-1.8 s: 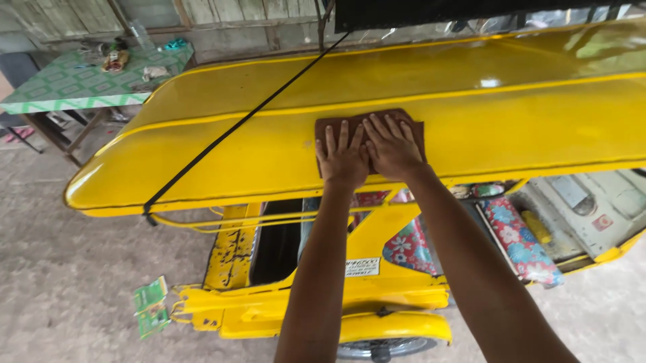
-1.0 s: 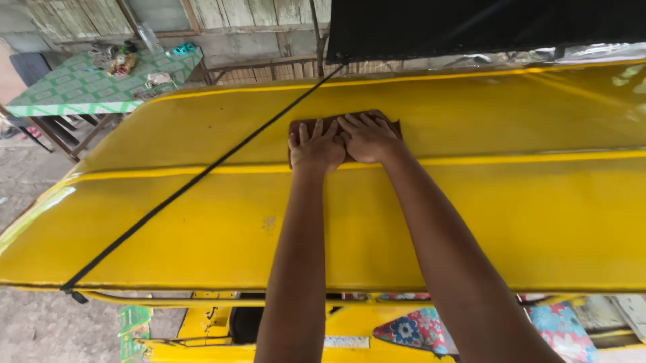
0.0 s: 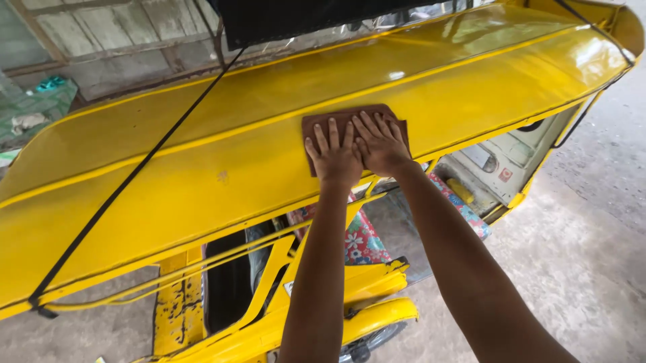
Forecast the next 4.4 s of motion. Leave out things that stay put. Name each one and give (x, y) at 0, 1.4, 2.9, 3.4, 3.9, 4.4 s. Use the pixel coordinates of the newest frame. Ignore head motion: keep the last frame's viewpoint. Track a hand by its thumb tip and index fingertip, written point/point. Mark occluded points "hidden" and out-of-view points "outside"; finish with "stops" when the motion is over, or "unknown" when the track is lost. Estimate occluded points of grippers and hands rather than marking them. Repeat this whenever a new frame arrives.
brown cleaning cloth: (355, 139) (389, 95) (413, 70) (445, 109) (458, 88) (469, 49)
left hand: (356, 144)/(349, 122) (388, 102)/(380, 86) (414, 71)/(406, 58) (447, 119)/(441, 97) (459, 94)/(455, 73) (470, 49)/(462, 38)
right hand: (359, 143)/(358, 119) (391, 96)/(389, 77) (416, 65)/(411, 55) (450, 112)/(450, 88) (462, 88)/(462, 67) (469, 44)/(464, 34)

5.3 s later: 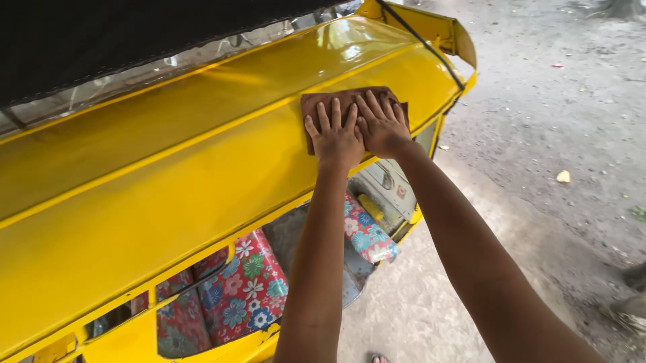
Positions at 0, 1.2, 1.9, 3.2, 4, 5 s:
brown cleaning cloth: (354, 121) (376, 52) (320, 124) (295, 95) (281, 142) (240, 111)
left hand: (359, 128)/(354, 105) (377, 51)/(370, 41) (321, 133)/(312, 112) (293, 98)/(282, 87) (282, 152)/(269, 131) (232, 110)/(219, 100)
right hand: (358, 122)/(359, 96) (378, 48)/(371, 38) (323, 127)/(317, 102) (295, 93)/(286, 78) (280, 143)/(272, 119) (234, 107)/(226, 96)

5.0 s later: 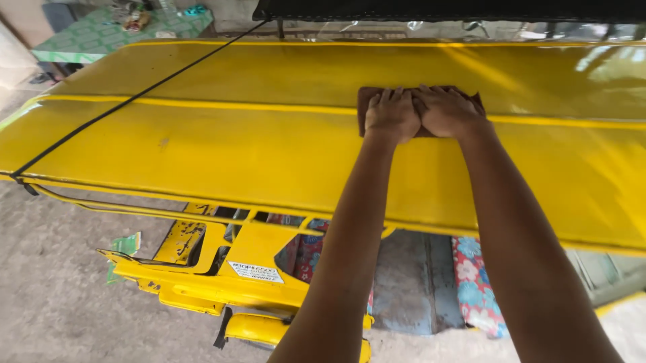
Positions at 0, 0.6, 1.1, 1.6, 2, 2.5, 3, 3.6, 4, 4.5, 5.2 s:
brown cleaning cloth: (420, 111) (361, 193) (349, 124) (344, 98) (316, 134) (276, 167) (276, 106) (268, 111) (230, 158) (282, 165) (366, 116)
left hand: (412, 106)/(406, 90) (354, 193)/(353, 164) (340, 116)/(339, 97) (334, 93)/(335, 76) (305, 131)/(307, 109) (267, 169)/(269, 142) (260, 99)/(266, 84) (253, 107)/(260, 91) (219, 163)/(226, 138) (274, 167)/(281, 140) (355, 120)/(359, 97)
right hand: (417, 106)/(416, 89) (354, 194)/(362, 164) (342, 115)/(349, 97) (336, 91)/(340, 78) (308, 129)/(317, 107) (268, 166)/(277, 139) (266, 99)/(275, 84) (254, 104)/(265, 88) (222, 154)/(234, 131) (277, 164)/(288, 138) (358, 112)/(367, 96)

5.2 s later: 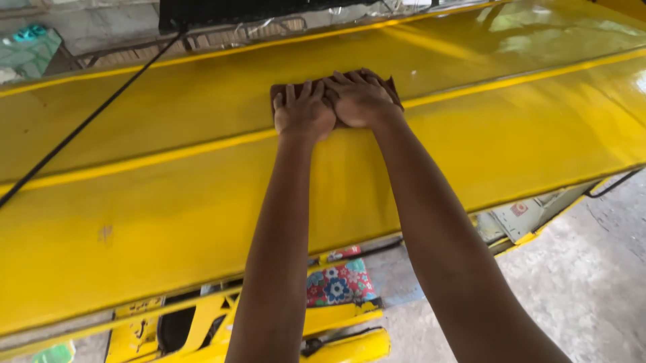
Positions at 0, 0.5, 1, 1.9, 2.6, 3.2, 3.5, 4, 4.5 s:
brown cleaning cloth: (335, 101) (365, 158) (409, 154) (422, 85) (477, 138) (526, 52) (513, 58) (527, 113) (547, 84)
left hand: (328, 109)/(319, 82) (360, 171)/(351, 139) (403, 158)/(397, 126) (416, 88)/(405, 70) (473, 145)/(467, 114) (535, 48)/(517, 30) (516, 57)/(501, 41) (523, 117)/(514, 92) (544, 88)/(535, 62)
right hand: (328, 99)/(326, 79) (365, 160)/(360, 126) (408, 154)/(406, 122) (418, 88)/(412, 65) (478, 140)/(479, 106) (528, 45)/(516, 30) (512, 54)/(500, 36) (535, 109)/(529, 79) (553, 80)/(544, 54)

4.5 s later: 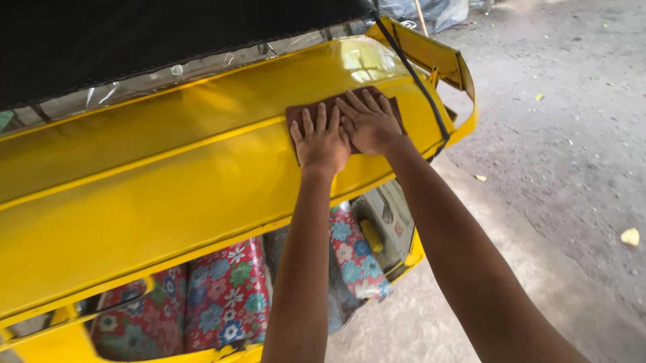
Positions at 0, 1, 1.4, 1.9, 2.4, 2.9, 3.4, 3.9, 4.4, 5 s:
brown cleaning cloth: (345, 124) (361, 119) (321, 164) (291, 125) (283, 117) (230, 190) (206, 191) (180, 138) (155, 188) (108, 215)
left hand: (341, 128)/(334, 105) (357, 130)/(347, 107) (316, 176)/(307, 149) (284, 125)/(278, 107) (274, 118)/(268, 105) (222, 204)/(215, 177) (199, 203)/(191, 175) (167, 142)/(166, 123) (140, 199)/(141, 174) (96, 226)/(85, 195)
right hand: (343, 121)/(339, 97) (358, 119)/(351, 95) (317, 163)/(312, 135) (284, 117)/(283, 102) (273, 128)/(274, 97) (224, 192)/(222, 162) (195, 193)/(196, 165) (167, 138)/(171, 119) (140, 190)/(145, 161) (98, 221)/(94, 188)

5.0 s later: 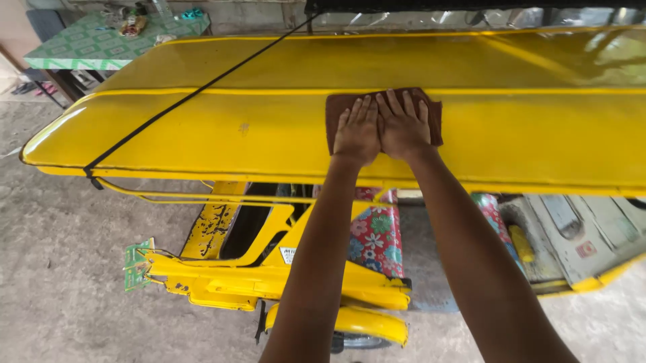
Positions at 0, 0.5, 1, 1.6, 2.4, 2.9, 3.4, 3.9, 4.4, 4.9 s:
brown cleaning cloth: (384, 120) (358, 71) (356, 90) (321, 131) (300, 75) (322, 105) (386, 157) (463, 114) (477, 83) (487, 111)
left hand: (374, 126)/(371, 99) (349, 67)/(345, 55) (348, 89)/(344, 75) (312, 134)/(311, 110) (290, 73)/(290, 58) (316, 104)/(317, 84) (384, 162)/(390, 132) (468, 109)/(468, 84) (468, 86)/(466, 66) (484, 114)/(482, 95)
right hand: (378, 122)/(380, 95) (355, 71)/(352, 52) (350, 89)/(351, 70) (315, 127)/(320, 105) (296, 75)/(296, 58) (321, 105)/(327, 85) (387, 159)/(397, 132) (467, 107)/(474, 86) (469, 85)/(469, 67) (491, 108)/(492, 88)

